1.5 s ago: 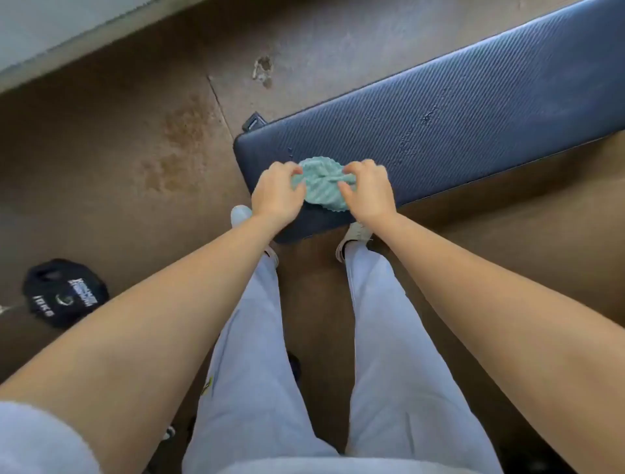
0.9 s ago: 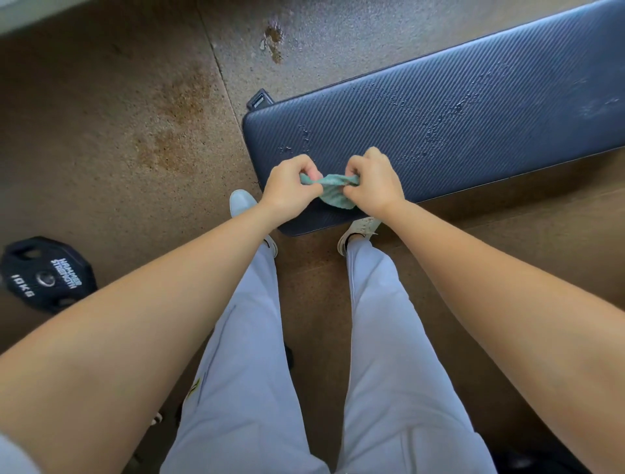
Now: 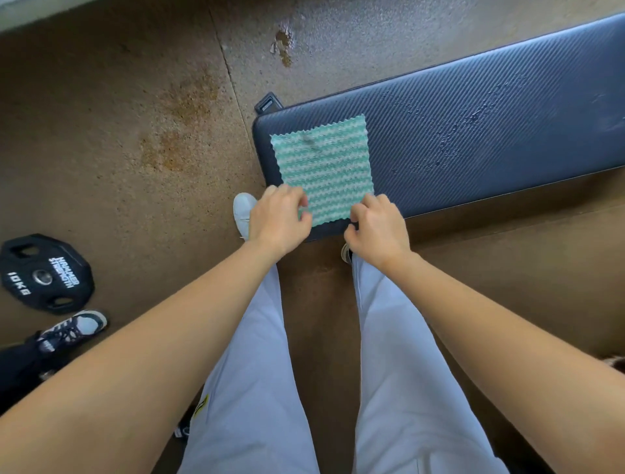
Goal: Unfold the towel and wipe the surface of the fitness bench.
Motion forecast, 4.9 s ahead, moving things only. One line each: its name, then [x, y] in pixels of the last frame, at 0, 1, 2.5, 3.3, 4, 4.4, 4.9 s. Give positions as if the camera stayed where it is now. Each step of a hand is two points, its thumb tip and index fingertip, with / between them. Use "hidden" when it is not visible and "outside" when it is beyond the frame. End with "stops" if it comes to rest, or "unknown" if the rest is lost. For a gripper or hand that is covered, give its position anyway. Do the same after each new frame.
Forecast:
green striped towel: [324, 169] [348, 213] [491, 110] [535, 174] outside [611, 162] outside
left hand: [301, 210]/[303, 207] [341, 247]/[333, 206] [480, 132]/[478, 80] [530, 197]/[529, 151] [621, 115]/[624, 62] [601, 185]/[614, 140] outside
right hand: [356, 228]/[359, 223] [346, 239]/[358, 207] [498, 127]/[523, 85] [536, 211]/[558, 175] outside [600, 197]/[618, 169] outside

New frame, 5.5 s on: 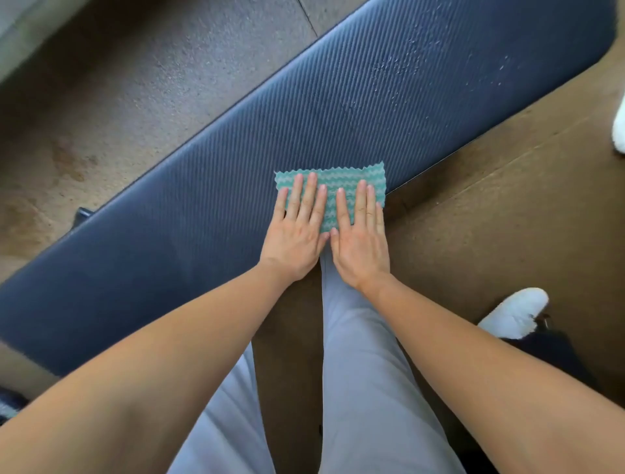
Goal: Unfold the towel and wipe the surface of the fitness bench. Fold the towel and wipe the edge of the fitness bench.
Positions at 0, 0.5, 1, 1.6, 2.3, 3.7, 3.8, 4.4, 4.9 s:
green striped towel: [331, 197] [357, 68] [394, 163] [439, 28] [482, 52] [522, 65] [547, 44] outside outside
left hand: [328, 226]/[316, 184] [351, 85]/[338, 30] [380, 194]/[388, 152] [423, 62]/[420, 0] [435, 60]/[444, 5] [439, 54]/outside [439, 53]/outside [437, 53]/outside outside
right hand: [335, 228]/[347, 189] [362, 86]/[381, 37] [384, 191]/[412, 156] [432, 53]/outside [447, 68]/[515, 29] [506, 61]/[572, 67] [543, 31]/[601, 56] outside outside

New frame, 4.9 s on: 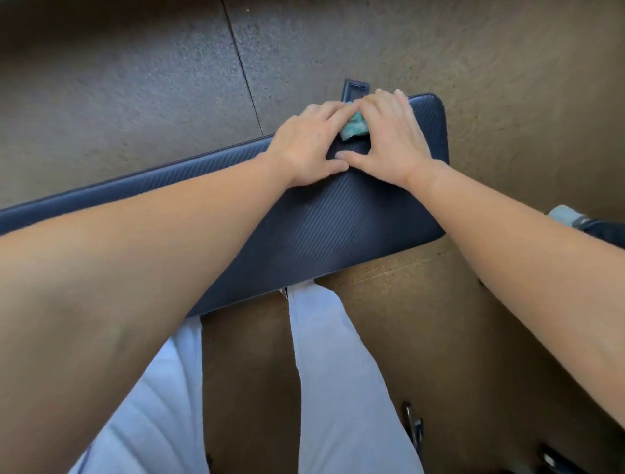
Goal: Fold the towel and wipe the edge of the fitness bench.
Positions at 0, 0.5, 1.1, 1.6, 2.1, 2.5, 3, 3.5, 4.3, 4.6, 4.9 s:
green striped towel: [355, 125] [215, 153] [2, 214] outside [1, 231] outside outside outside outside outside outside
left hand: [346, 166]/[352, 106] [195, 148]/[192, 149] outside outside outside outside outside outside outside outside outside
right hand: [341, 158]/[359, 111] [220, 156]/[221, 147] [31, 235]/[20, 197] outside/[37, 228] [10, 250]/[19, 205] outside outside outside outside outside outside

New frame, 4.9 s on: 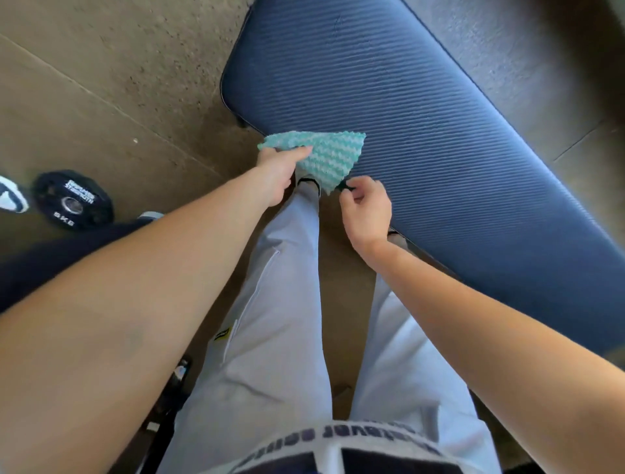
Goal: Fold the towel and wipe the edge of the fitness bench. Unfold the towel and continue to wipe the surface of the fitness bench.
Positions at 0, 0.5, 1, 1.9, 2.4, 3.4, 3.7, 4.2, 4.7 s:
green striped towel: [320, 155] [327, 158] [410, 232] [458, 262] [503, 305] [552, 332] [572, 347] [601, 359] outside
left hand: [314, 147]/[289, 151] [331, 144]/[305, 151] [425, 222]/[402, 225] [465, 247]/[458, 243] [513, 299]/[512, 295] [567, 327]/[565, 324] [597, 350]/[593, 346] [606, 350]/[609, 353] outside
right hand: [349, 191]/[350, 181] [329, 167]/[318, 160] [418, 246]/[404, 238] [465, 261]/[455, 250] [505, 307]/[493, 298] [558, 337]/[536, 328] [576, 358]/[566, 351] outside/[618, 348] outside

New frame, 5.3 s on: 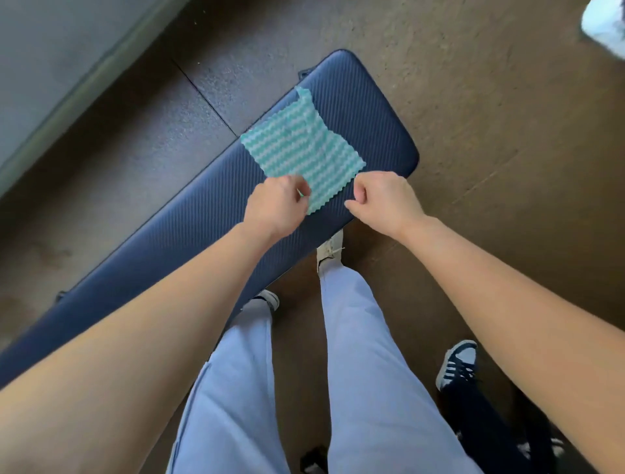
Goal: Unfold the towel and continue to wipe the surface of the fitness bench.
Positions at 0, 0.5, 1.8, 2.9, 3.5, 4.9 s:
green striped towel: [303, 151] [307, 138] [327, 148] [216, 210] [151, 301] [285, 175]
left hand: [302, 199]/[305, 195] [292, 180]/[274, 140] [275, 212]/[238, 171] [227, 233]/[205, 201] [165, 322]/[135, 301] [287, 212]/[269, 176]
right hand: [348, 201]/[362, 204] [295, 163]/[296, 122] [308, 171]/[313, 138] [228, 226]/[220, 186] [161, 317]/[150, 287] [290, 195]/[290, 156]

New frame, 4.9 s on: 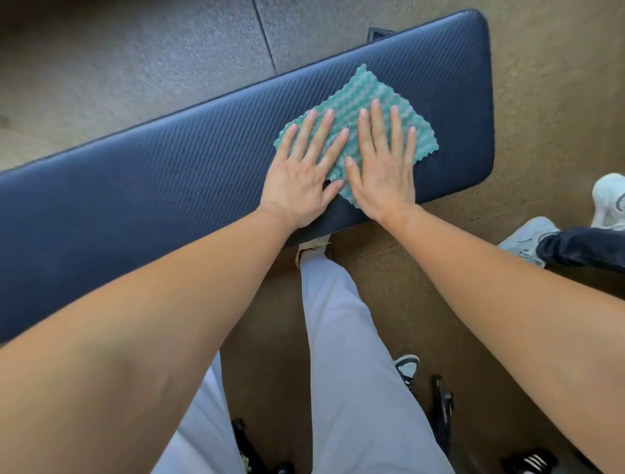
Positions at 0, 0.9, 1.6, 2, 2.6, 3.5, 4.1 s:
green striped towel: [355, 132] [42, 196] [11, 223] [145, 252] [24, 291] outside outside
left hand: [342, 175]/[339, 125] [40, 246]/[0, 205] [14, 245]/outside [160, 284]/[145, 247] [34, 338]/outside outside outside
right hand: [350, 158]/[368, 112] [44, 222]/[20, 177] [30, 252]/[13, 212] [178, 278]/[162, 243] [46, 322]/[9, 292] outside outside

